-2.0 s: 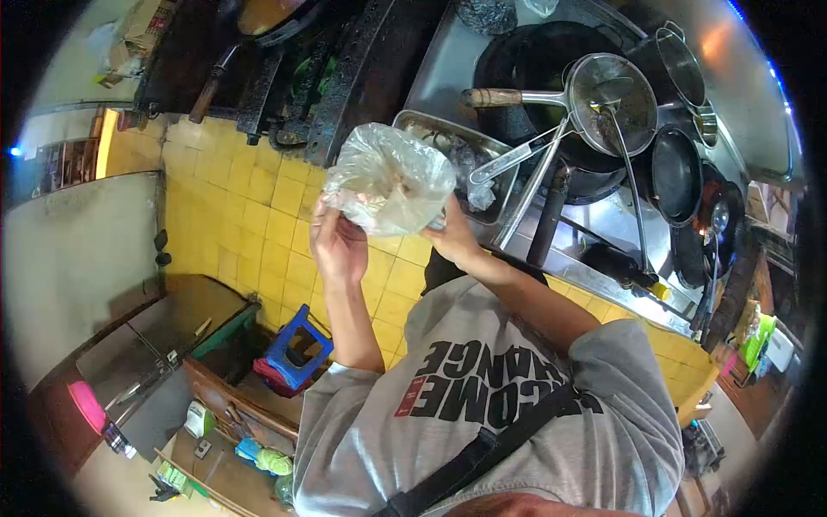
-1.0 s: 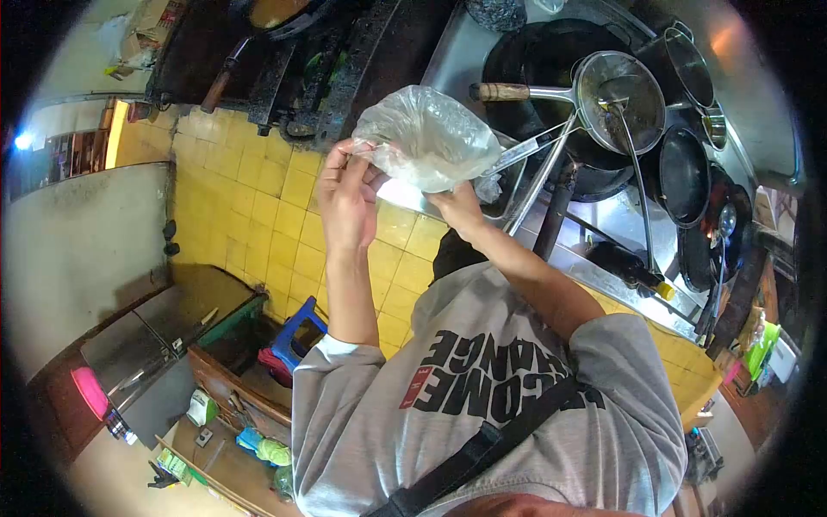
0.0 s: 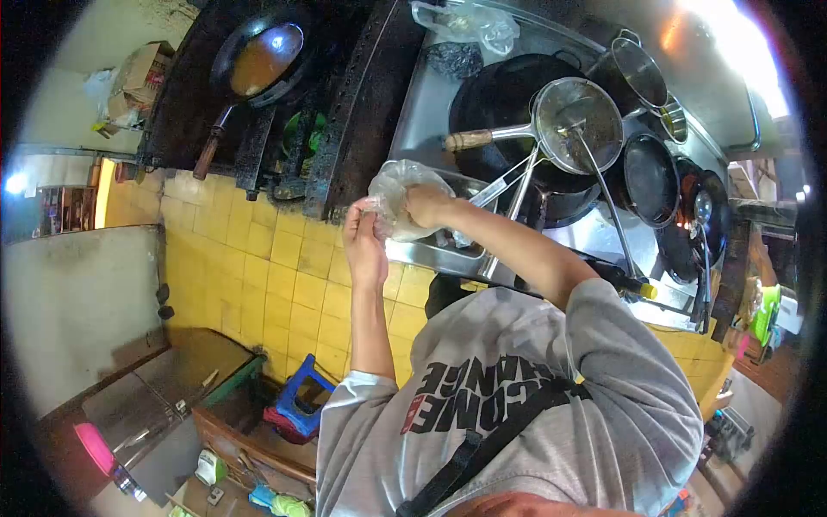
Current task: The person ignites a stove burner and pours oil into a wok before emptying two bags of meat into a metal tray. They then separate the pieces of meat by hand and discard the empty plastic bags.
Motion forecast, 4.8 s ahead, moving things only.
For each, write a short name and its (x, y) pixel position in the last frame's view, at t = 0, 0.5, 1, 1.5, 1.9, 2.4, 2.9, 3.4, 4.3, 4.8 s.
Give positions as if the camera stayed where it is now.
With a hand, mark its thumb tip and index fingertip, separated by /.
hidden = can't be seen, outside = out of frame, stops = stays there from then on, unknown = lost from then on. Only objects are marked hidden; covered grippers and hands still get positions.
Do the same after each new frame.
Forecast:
clear plastic bag: (406, 198) (416, 113) (440, 100) (433, 109) (426, 116) (446, 133) (427, 139) (435, 140) (449, 135) (421, 144)
left hand: (372, 211)/(374, 201) (368, 101)/(377, 94) (398, 84)/(399, 81) (402, 116)/(398, 106) (392, 195)/(380, 179) (398, 296)/(395, 289) (436, 247)/(424, 232) (452, 248)/(441, 227) (444, 255)/(436, 242) (414, 277)/(407, 269)
right hand: (412, 212)/(415, 206) (424, 130)/(431, 115) (450, 155)/(454, 124) (453, 143)/(454, 138) (420, 140)/(426, 130) (441, 141)/(443, 136) (431, 150)/(433, 138) (434, 149)/(437, 141) (455, 144)/(456, 137) (425, 155)/(430, 146)

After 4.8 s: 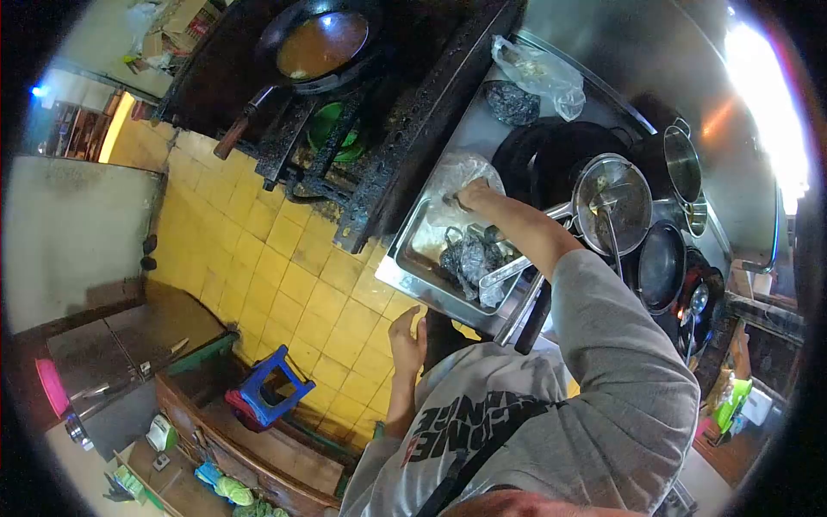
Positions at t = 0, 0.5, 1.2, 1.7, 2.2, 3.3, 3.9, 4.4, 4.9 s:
clear plastic bag: (460, 184) (471, 179) (468, 181) (468, 181) (473, 178) (464, 183) (468, 168) (470, 165) (461, 170)
left hand: (423, 319)/(418, 309) (420, 315)/(417, 307) (426, 316)/(422, 305) (423, 315)/(419, 305) (416, 317)/(412, 307) (419, 313)/(415, 303) (443, 272)/(435, 255) (464, 202)/(455, 199) (457, 210)/(447, 195)
right hand: (461, 195)/(467, 186) (464, 192)/(466, 182) (443, 257)/(438, 252) (479, 216)/(472, 213) (468, 196)/(471, 187) (477, 233)/(476, 231) (484, 178)/(469, 160) (489, 171)/(482, 158) (464, 171)/(467, 166)

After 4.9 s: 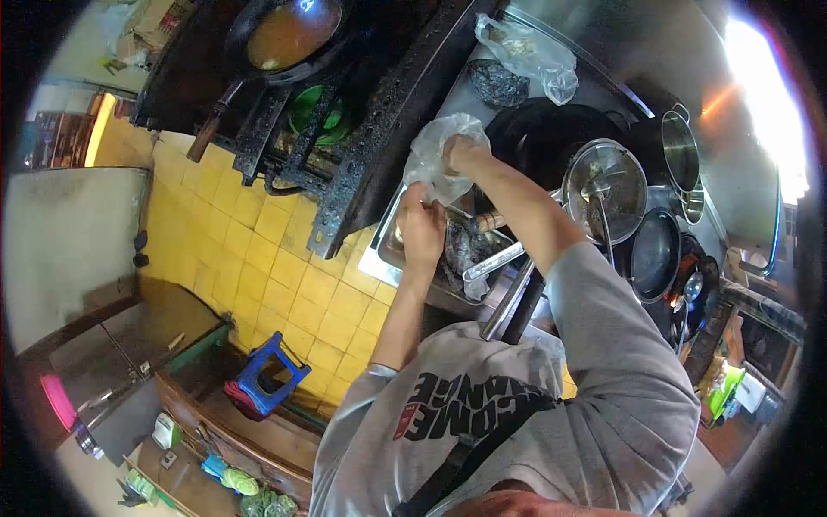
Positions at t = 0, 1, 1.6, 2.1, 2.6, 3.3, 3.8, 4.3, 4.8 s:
clear plastic bag: (443, 158) (459, 166) (462, 171) (445, 169) (445, 166) (440, 171) (446, 167) (443, 164) (436, 168)
left hand: (437, 203)/(426, 187) (453, 205)/(435, 179) (441, 203)/(418, 174) (431, 213)/(421, 177) (424, 208)/(415, 187) (428, 213)/(410, 187) (425, 208)/(408, 182) (418, 208)/(416, 174) (418, 221)/(408, 188)
right hand: (448, 156)/(451, 151) (467, 165)/(470, 162) (448, 168)/(451, 151) (461, 254)/(451, 245) (453, 179)/(449, 173) (442, 164)/(450, 163) (451, 176)/(451, 172) (459, 247)/(449, 244) (443, 177)/(445, 160)

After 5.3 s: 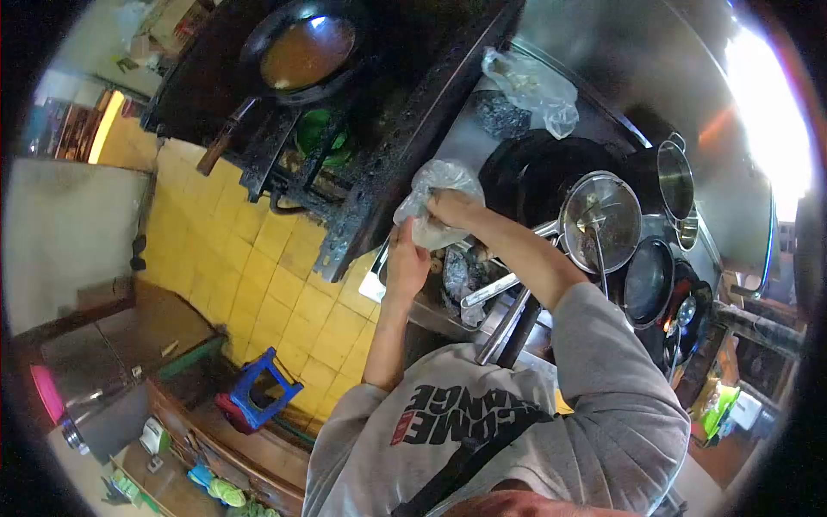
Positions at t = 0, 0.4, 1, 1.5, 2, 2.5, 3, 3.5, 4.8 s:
clear plastic bag: (438, 202) (438, 201) (443, 197) (448, 197) (443, 186) (449, 192) (447, 195) (449, 193) (457, 195)
left hand: (420, 248)/(410, 218) (421, 248)/(415, 216) (420, 244)/(410, 214) (425, 241)/(416, 211) (417, 225)/(415, 197) (416, 238)/(416, 213) (417, 240)/(417, 229) (422, 239)/(422, 226) (427, 235)/(426, 222)
right hand: (434, 210)/(438, 203) (437, 208)/(439, 204) (438, 207)/(439, 203) (440, 196)/(444, 193) (448, 196)/(447, 192) (441, 260)/(438, 258) (447, 201)/(448, 192) (438, 207)/(443, 201) (461, 218)/(464, 214)

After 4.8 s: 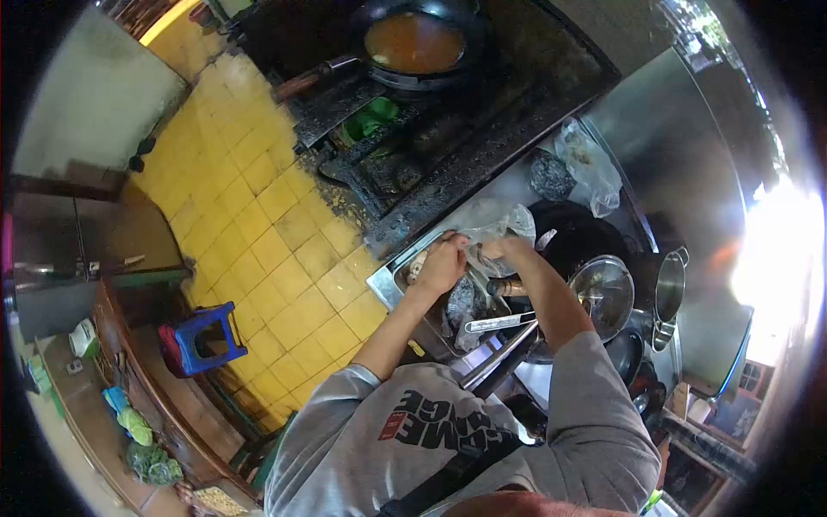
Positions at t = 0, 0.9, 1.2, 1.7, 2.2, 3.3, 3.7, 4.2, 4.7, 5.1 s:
clear plastic bag: (494, 230) (502, 230) (499, 224) (506, 243) (549, 219) outside outside outside hidden hidden
left hand: (460, 253)/(464, 242) (463, 257)/(464, 250) (460, 261)/(462, 253) (484, 253)/(486, 246) (410, 349)/(405, 330) (417, 498)/(417, 494) (483, 465)/(482, 461) (433, 480)/(431, 475) (367, 469)/(366, 462) (330, 451)/(330, 447)
right hand: (484, 252)/(486, 249) (481, 247)/(478, 233) (493, 246)/(491, 237) (510, 261)/(516, 219) (588, 205)/(589, 183) outside outside outside (465, 516)/(466, 513) (541, 493)/(543, 484)

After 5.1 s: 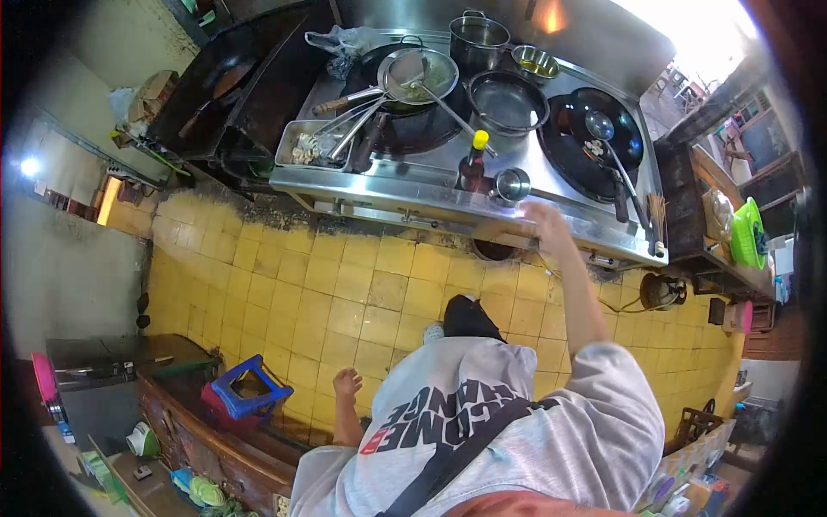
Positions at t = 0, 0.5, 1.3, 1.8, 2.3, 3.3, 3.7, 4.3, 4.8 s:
mesh strainer with wooden handle: (413, 76) (413, 76) (415, 81) (412, 85) (396, 81) (393, 78) (422, 85) stops
metal tongs: (339, 121) (339, 121) (339, 121) (348, 123) (358, 119) (399, 124) (424, 122) (414, 132) (414, 132)
long steel-handled utensil: (357, 128) (357, 128) (357, 128) (348, 141) (336, 130) hidden hidden (423, 139) (423, 139)
left hand: (352, 370)/(353, 368) (335, 315)/(336, 317) (338, 126)/(321, 101) (330, 109)/(330, 124) (328, 116)/(334, 127) (373, 124)/(376, 143) (326, 111)/(338, 115) (296, 151)/(299, 150) (303, 167)/(306, 162)
right hand: (531, 209)/(525, 204) (510, 117)/(515, 118) (516, 98)/(522, 102) (342, 129)/(351, 132) (333, 140)/(355, 130) (384, 144)/(395, 152) (417, 149)/(425, 145) (337, 145)/(345, 143) (353, 140)/(351, 139)

